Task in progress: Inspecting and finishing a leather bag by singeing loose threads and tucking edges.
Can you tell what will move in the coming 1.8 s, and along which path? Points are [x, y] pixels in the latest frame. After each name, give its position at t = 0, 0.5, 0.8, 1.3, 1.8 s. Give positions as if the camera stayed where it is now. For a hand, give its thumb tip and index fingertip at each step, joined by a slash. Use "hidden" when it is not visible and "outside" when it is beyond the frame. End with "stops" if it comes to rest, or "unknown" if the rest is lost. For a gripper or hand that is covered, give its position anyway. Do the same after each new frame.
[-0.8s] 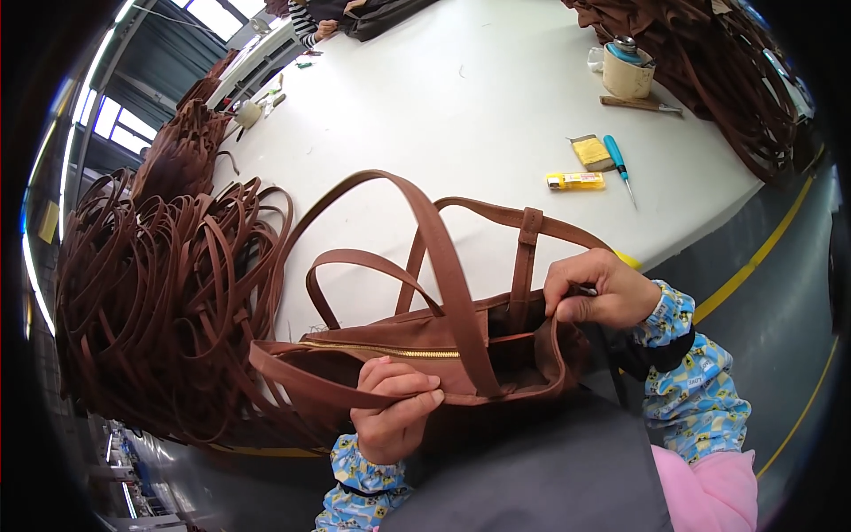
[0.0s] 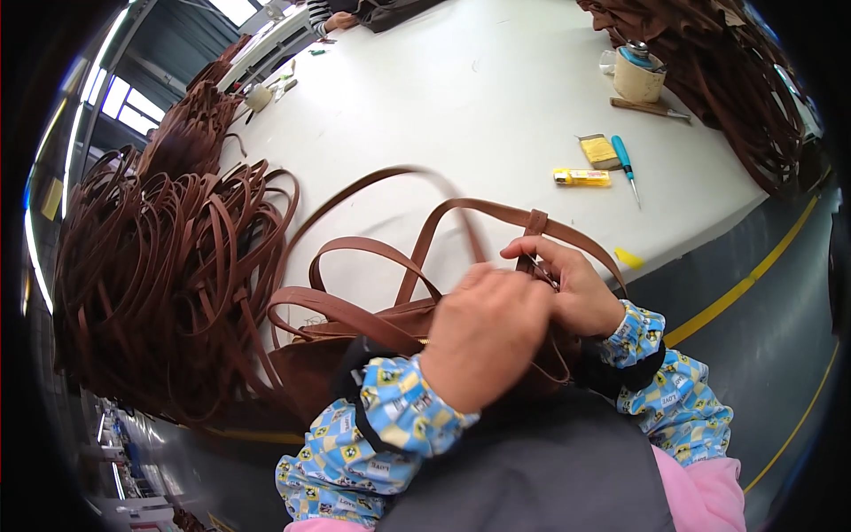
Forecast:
left hand: [538, 309]/[534, 303] [493, 304]/[499, 291] [488, 299]/[494, 292] [497, 301]/[501, 288] [493, 300]/[493, 296]

